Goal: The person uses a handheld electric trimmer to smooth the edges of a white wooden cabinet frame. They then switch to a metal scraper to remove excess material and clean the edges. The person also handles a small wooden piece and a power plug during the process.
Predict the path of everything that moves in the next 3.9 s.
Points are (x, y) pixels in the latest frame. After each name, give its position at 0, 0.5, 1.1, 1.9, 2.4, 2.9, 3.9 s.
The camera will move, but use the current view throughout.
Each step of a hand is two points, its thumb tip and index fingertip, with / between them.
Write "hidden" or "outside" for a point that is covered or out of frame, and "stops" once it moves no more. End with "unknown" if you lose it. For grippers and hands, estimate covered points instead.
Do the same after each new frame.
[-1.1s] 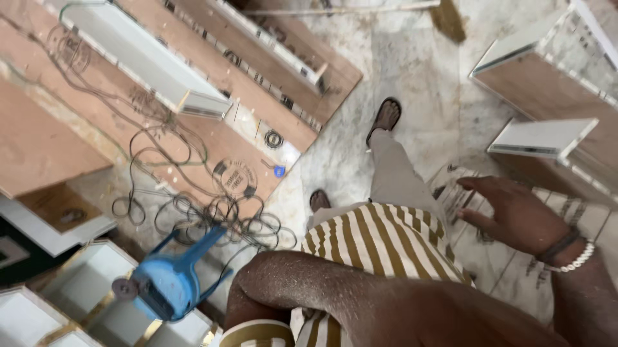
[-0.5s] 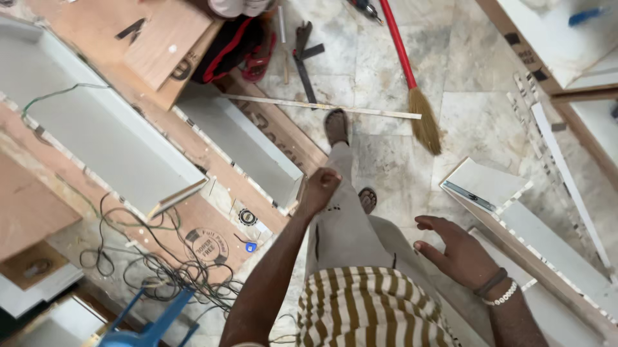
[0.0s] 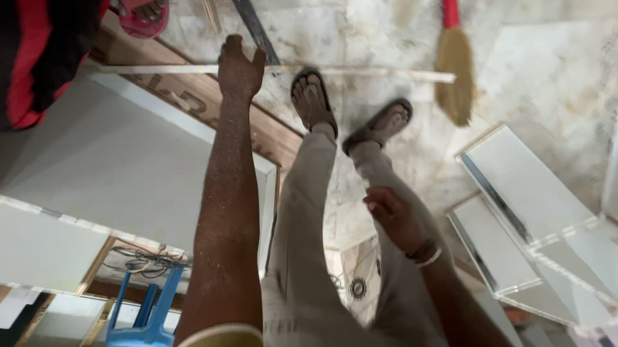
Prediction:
metal hand plane with red handles: hidden hidden (304, 94) outside outside outside outside
left hand: (261, 49)/(240, 41) (258, 25)/(253, 31) (261, 119)/(267, 120) outside outside outside outside
right hand: (371, 206)/(369, 195) (368, 208)/(363, 199) (420, 229)/(429, 187) outside outside outside outside

